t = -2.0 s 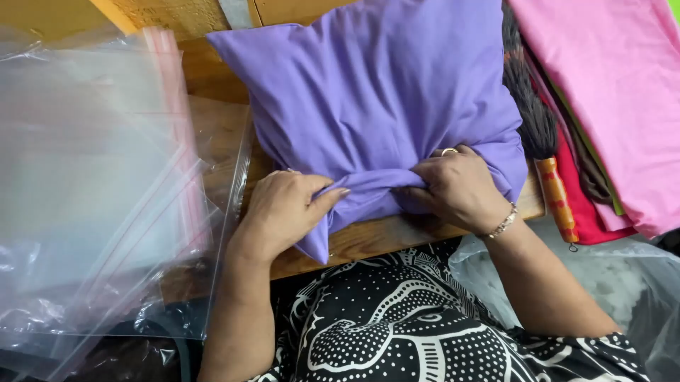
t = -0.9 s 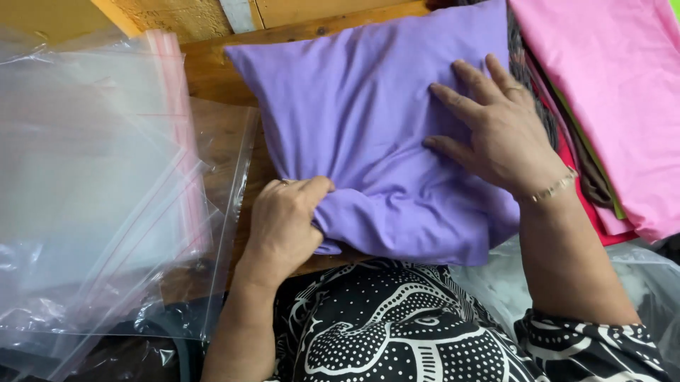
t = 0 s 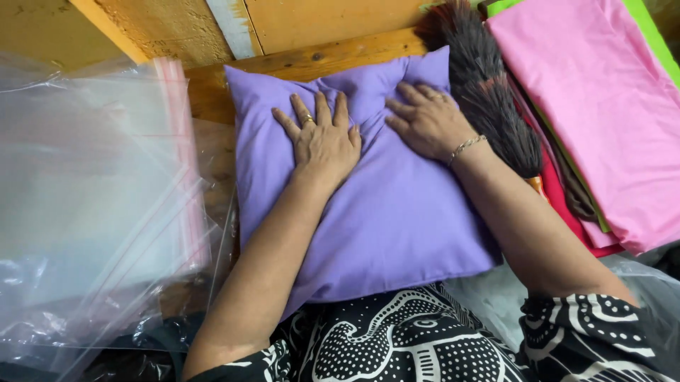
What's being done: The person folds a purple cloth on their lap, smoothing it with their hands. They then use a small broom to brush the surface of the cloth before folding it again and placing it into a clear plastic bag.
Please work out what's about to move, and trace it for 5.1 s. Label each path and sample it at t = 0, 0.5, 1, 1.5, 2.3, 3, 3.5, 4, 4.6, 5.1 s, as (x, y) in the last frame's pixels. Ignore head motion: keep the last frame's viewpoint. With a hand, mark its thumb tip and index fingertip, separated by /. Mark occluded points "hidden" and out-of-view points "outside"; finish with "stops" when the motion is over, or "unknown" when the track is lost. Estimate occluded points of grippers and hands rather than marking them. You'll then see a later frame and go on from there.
purple cloth cushion: (359, 180) (358, 180) (364, 188) (368, 190) (367, 193) (372, 171) (373, 178) (365, 166) (360, 172) (361, 170)
left hand: (355, 127)/(339, 96) (361, 142)/(356, 104) (362, 133)/(342, 124) (352, 122)/(275, 76) (315, 125)/(312, 109) (357, 168)/(334, 126) (322, 113)/(262, 79) (321, 112)/(280, 100) (361, 135)/(355, 119) (361, 130)/(338, 92)
right hand: (387, 117)/(384, 102) (384, 114)/(384, 92) (402, 151)/(394, 127) (391, 147)/(415, 119) (400, 155)/(389, 127) (417, 159)/(416, 139) (413, 105)/(439, 109) (400, 116)/(426, 104) (368, 101)/(377, 87) (392, 105)/(393, 65)

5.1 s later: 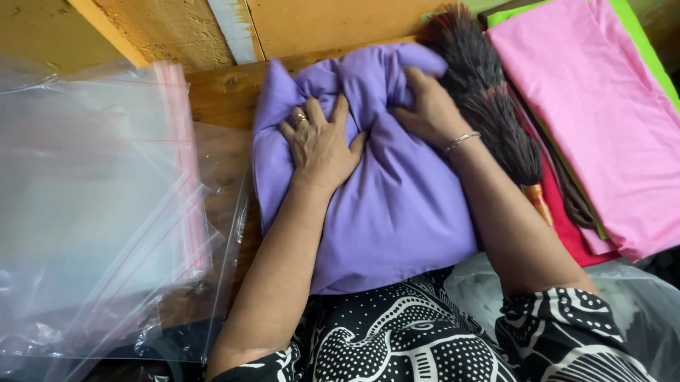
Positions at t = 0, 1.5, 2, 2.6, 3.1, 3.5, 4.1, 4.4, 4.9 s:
purple cloth cushion: (363, 175) (368, 172) (373, 175) (370, 158) (367, 168) (370, 180) (360, 178) (365, 187) (374, 165)
left hand: (364, 135)/(341, 97) (347, 129)/(321, 103) (344, 129)/(325, 126) (360, 128)/(341, 90) (357, 118)/(331, 83) (357, 129)/(334, 100) (327, 124)/(297, 91) (321, 118)/(313, 102) (337, 137)/(327, 105)
right hand: (395, 111)/(397, 71) (370, 128)/(363, 109) (381, 103)/(394, 86) (353, 100)/(354, 79) (410, 80)/(407, 67) (365, 102)/(369, 104) (371, 104)/(388, 105) (374, 124)/(370, 95) (362, 194)/(359, 162)

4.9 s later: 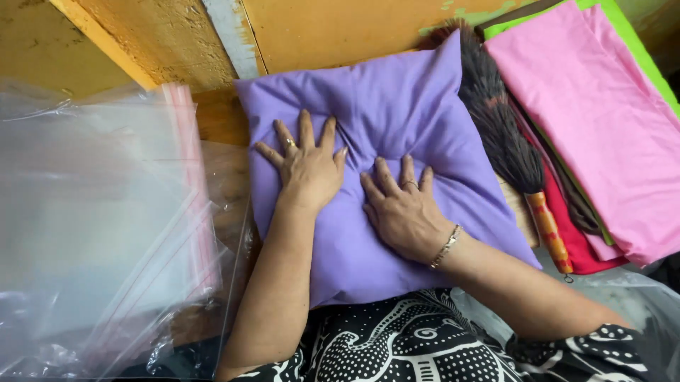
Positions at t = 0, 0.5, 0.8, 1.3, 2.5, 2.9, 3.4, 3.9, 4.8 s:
purple cloth cushion: (377, 180) (375, 176) (374, 147) (394, 202) (381, 199) (380, 198) (379, 198) (376, 195) (372, 194)
left hand: (341, 154)/(330, 123) (325, 141)/(310, 135) (314, 107)/(297, 110) (329, 175)/(299, 164) (356, 138)/(344, 126) (376, 153)/(362, 104) (414, 131)/(386, 91) (411, 127)/(381, 88) (425, 136)/(387, 78)
right hand: (367, 209)/(363, 177) (409, 179)/(458, 117) (472, 147)/(463, 119) (434, 115)/(440, 66) (407, 113)/(410, 103) (439, 127)/(468, 119) (425, 133)/(436, 89) (420, 120)/(432, 108) (449, 111)/(450, 94)

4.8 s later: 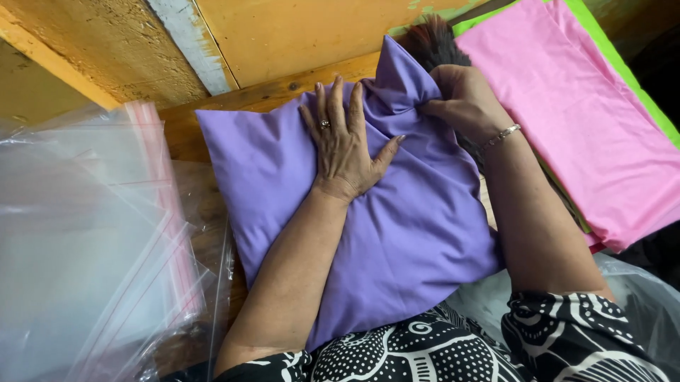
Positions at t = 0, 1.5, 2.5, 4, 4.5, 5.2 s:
purple cloth cushion: (353, 202) (351, 204) (354, 200) (346, 196) (354, 196) (371, 175)
left hand: (401, 139)/(357, 84) (375, 127)/(309, 95) (359, 113)/(310, 79) (323, 120)/(275, 100) (310, 113)/(290, 90) (284, 142)/(251, 154)
right hand: (423, 111)/(423, 95) (397, 131)/(408, 112) (424, 89)/(422, 91) (364, 157)/(367, 119) (404, 213)/(451, 145) unknown

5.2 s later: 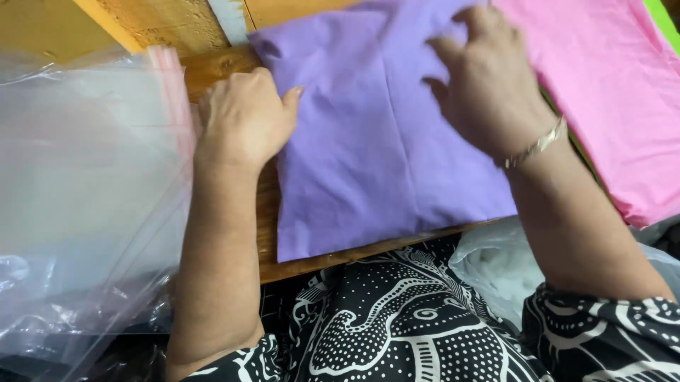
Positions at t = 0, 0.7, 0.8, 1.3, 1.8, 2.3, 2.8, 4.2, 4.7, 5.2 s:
purple cloth cushion: (388, 127) (401, 120) (401, 119) (402, 115) (402, 111) (403, 113) (398, 108) (386, 117) (393, 108) (377, 129)
left hand: (302, 85)/(269, 97) (350, 114)/(332, 105) (340, 98)/(318, 98) (350, 108)/(331, 138) (357, 103)/(335, 136) (357, 124)/(337, 135) (377, 165)/(366, 156) (327, 154)/(327, 144) (352, 168)/(348, 144) (366, 151)/(354, 108)

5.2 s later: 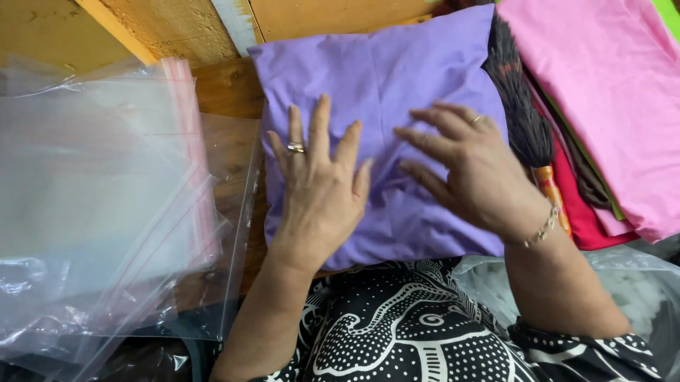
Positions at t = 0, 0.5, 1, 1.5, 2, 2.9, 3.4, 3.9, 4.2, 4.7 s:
purple cloth cushion: (379, 143) (368, 172) (345, 189) (352, 183) (344, 185) (353, 180) (362, 175) (401, 155) (411, 161) (388, 166)
left hand: (368, 164)/(356, 122) (361, 201)/(360, 187) (395, 101)/(370, 73) (380, 116)/(372, 72) (382, 113)/(380, 68) (359, 105)/(317, 65) (336, 65)/(315, 71) (248, 80)/(222, 59) (370, 111)/(335, 88) (399, 118)/(365, 75)
right hand: (400, 173)/(394, 133) (414, 156)/(413, 134) (373, 135)/(374, 108) (400, 60)/(429, 51) (389, 63)/(398, 53) (406, 56)/(429, 58) (442, 160)/(441, 126) (412, 51)/(409, 10) (381, 150)/(376, 118) (497, 128)/(522, 113)

